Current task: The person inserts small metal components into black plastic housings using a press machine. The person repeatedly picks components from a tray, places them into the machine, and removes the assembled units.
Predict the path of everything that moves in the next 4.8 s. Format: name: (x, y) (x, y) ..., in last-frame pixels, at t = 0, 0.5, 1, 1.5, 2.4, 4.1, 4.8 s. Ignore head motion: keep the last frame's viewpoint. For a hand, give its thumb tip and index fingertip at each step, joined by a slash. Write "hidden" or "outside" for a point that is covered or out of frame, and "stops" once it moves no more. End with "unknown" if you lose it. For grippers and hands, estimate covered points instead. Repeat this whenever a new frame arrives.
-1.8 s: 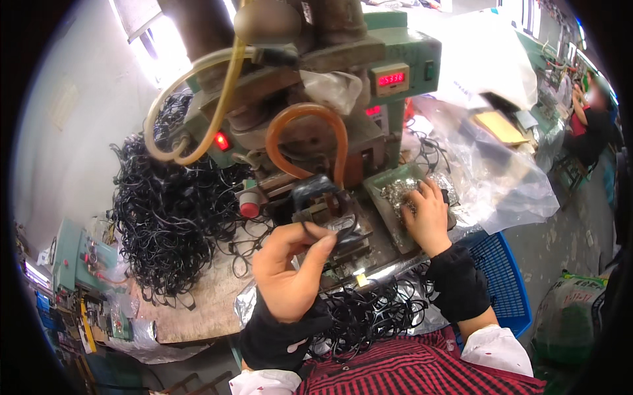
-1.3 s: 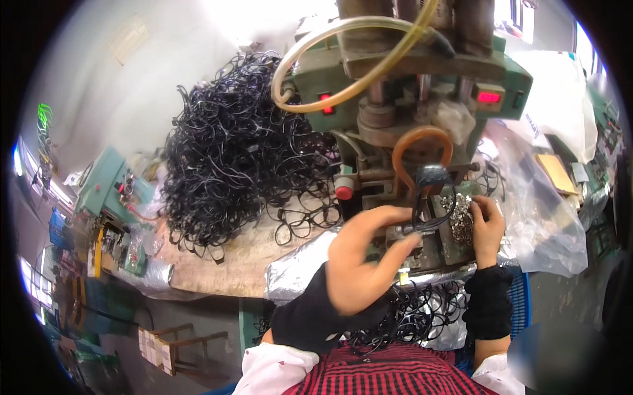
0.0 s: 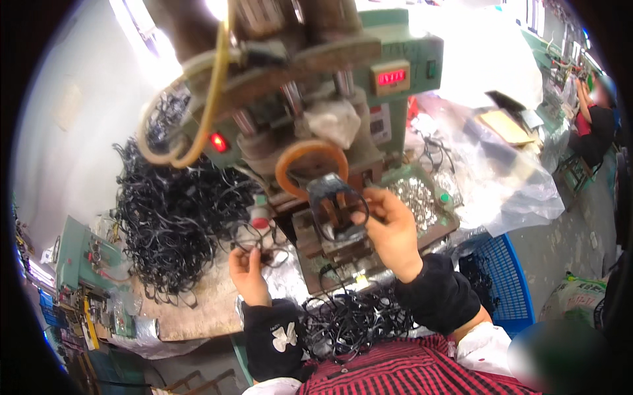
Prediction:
black eyeglass frame: (255, 242) (264, 230) (347, 211) (335, 199) (361, 198) hidden hidden
black eyeglass frame: hidden hidden hidden hidden (255, 235) (336, 202) (352, 199)
left hand: (252, 245)/(248, 242) (274, 248)/(259, 245) (344, 239)/(338, 230) (342, 234)/(334, 227) (248, 236)/(240, 240) (339, 235)/(328, 224) (344, 234)/(335, 225)
right hand: (355, 216)/(359, 195) (366, 228)/(365, 200) (419, 193)/(422, 190) (425, 209)/(428, 207) (413, 198)/(411, 195) (432, 190)/(433, 180) (425, 205)/(428, 200)

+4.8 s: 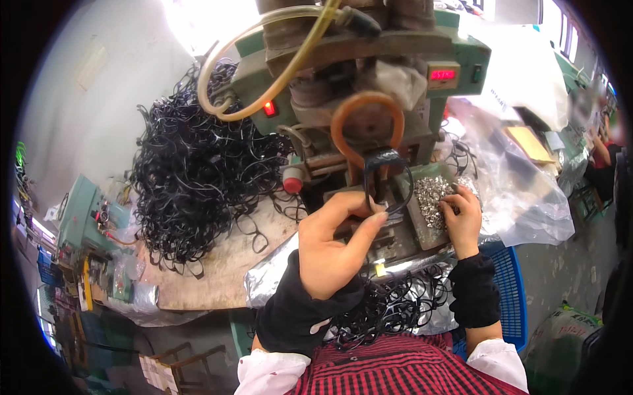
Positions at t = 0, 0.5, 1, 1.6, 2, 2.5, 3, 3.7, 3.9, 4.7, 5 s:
black eyeglass frame: (388, 185) (375, 193) (375, 193) (372, 194) hidden hidden hidden hidden hidden hidden hidden
black eyeglass frame: hidden hidden hidden (265, 230) (263, 172) (376, 191) (386, 191) (386, 191) (375, 189) hidden hidden
black eyeglass frame: hidden hidden hidden hidden hidden hidden hidden (270, 254) (280, 231) (340, 199) (375, 182)
right hand: (445, 205)/(448, 200) (439, 198)/(438, 193) (440, 207)/(441, 201) (388, 202)/(391, 178) (377, 216)/(384, 174) (443, 194)/(447, 191) (451, 200)/(451, 196) (456, 224)/(454, 217) (399, 199)/(399, 188) (426, 211)/(430, 196) (439, 194)/(443, 191)

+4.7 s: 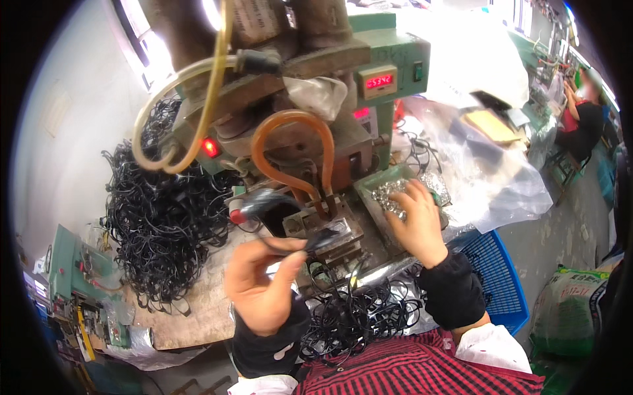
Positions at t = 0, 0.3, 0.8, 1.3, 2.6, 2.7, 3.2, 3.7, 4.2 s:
black eyeglass frame: (287, 227) (320, 204) (330, 211) (330, 211) hidden hidden hidden hidden hidden
black eyeglass frame: hidden hidden (253, 273) (256, 265) (314, 214) (317, 210) (352, 205) (352, 205) (322, 211)
black eyeglass frame: hidden hidden hidden hidden hidden hidden hidden (225, 214) (232, 239)
left hand: (292, 256)/(277, 247) (322, 243)/(315, 229) (227, 290)/(202, 274) (259, 275)/(261, 266) (320, 246)/(309, 235) (322, 245)/(312, 232) (250, 271)/(240, 263) (215, 211)/(212, 213) (220, 233)/(219, 230)
right hand: (389, 217)/(390, 201) (402, 196)/(406, 193) (414, 199)/(412, 194) (433, 217)/(432, 211) (392, 206)/(395, 197) (393, 206)/(395, 200) (415, 196)/(415, 192) (419, 210)/(418, 204) (340, 219)/(343, 198)

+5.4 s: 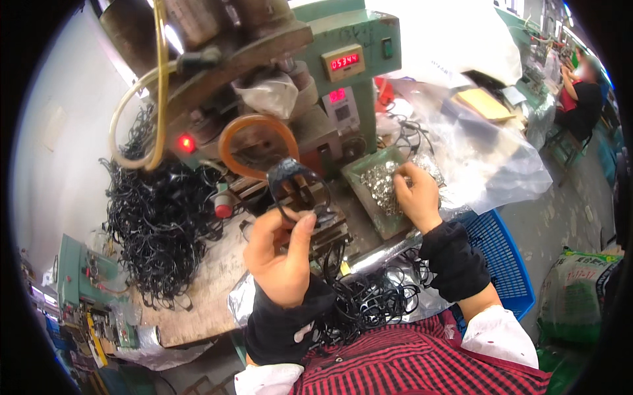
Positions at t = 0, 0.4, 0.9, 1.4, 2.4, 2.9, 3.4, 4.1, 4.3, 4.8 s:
black eyeglass frame: (300, 193) (302, 164) (302, 164) (311, 192) hidden hidden hidden hidden hidden hidden
black eyeglass frame: hidden (255, 240) (255, 240) (258, 224) (296, 192) (304, 192) (314, 196) stops
black eyeglass frame: hidden hidden hidden hidden hidden hidden hidden (237, 230) (231, 246) (252, 243)
bunch of black eyeglass frames: (368, 298) (354, 303) (424, 291) hidden hidden hidden hidden hidden hidden hidden
left hand: (308, 223)/(296, 216) (287, 333)/(279, 315) (413, 347)/(408, 331) (265, 231)/(254, 234) (305, 218)/(292, 213) (311, 219)/(298, 212) (236, 250)/(225, 243) (235, 228)/(223, 212) (223, 240)/(217, 232) (265, 262)/(255, 255)
right hand: (398, 177)/(401, 176) (400, 183)/(402, 178) (425, 189)/(423, 185) (334, 199)/(335, 177) (383, 178)/(387, 171) (390, 175)/(391, 171) (401, 180)/(400, 176) (411, 193)/(410, 188) (403, 191)/(404, 184) (396, 188)/(400, 184)

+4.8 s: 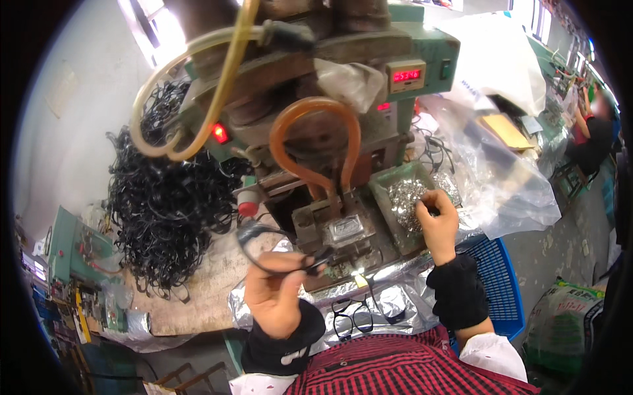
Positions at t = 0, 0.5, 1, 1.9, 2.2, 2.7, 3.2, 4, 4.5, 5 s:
black eyeglass frame: (282, 252) (225, 201) (331, 209) (352, 207) (352, 207) (352, 207) (352, 207) hidden hidden hidden
black eyeglass frame: hidden hidden hidden hidden hidden hidden hidden (228, 237) (228, 222) (216, 229)
left hand: (294, 273)/(284, 265) (232, 218)/(221, 213) (338, 239)/(326, 232) (379, 271)/(356, 228) (404, 258)/(382, 211) (430, 261)/(408, 204) unknown
right hand: (419, 205)/(423, 201) (344, 222)/(359, 188) (408, 213)/(411, 200) (424, 202)/(423, 197) (424, 205)/(423, 201) (424, 208)/(422, 203) (440, 217)/(441, 212) (412, 218)/(411, 212) (353, 220)/(361, 193) (346, 220)/(359, 188)

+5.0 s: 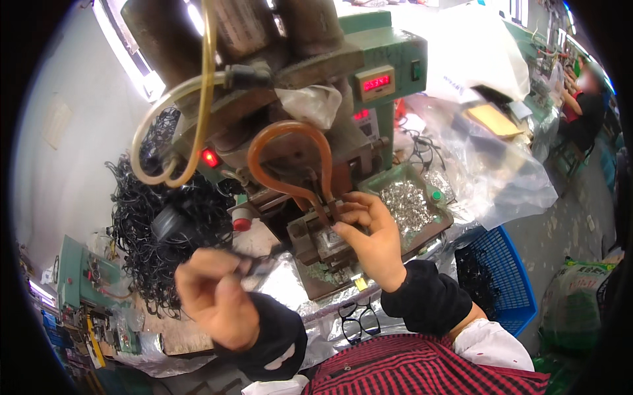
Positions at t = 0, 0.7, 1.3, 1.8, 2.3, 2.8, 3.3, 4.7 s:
black eyeglass frame: (213, 247) (323, 210) (351, 209) (351, 209) (329, 215) (332, 266) hidden hidden
black eyeglass frame: hidden (240, 272) (240, 272) (254, 261) (247, 250) (205, 251) (321, 214) (335, 213)
left hand: (234, 278)/(215, 266) (331, 245)/(323, 235) (323, 287)/(313, 278) (245, 263)/(243, 260) (257, 254)/(255, 250) (206, 261)/(210, 254) (330, 244)/(324, 236) (219, 232)/(204, 228)
right hand: (337, 228)/(347, 196) (411, 215)/(417, 210) (405, 191)/(402, 185) (420, 205)/(419, 199) (364, 217)/(363, 206) (337, 235)/(345, 197) (405, 197)/(410, 190) (395, 211)/(389, 201)

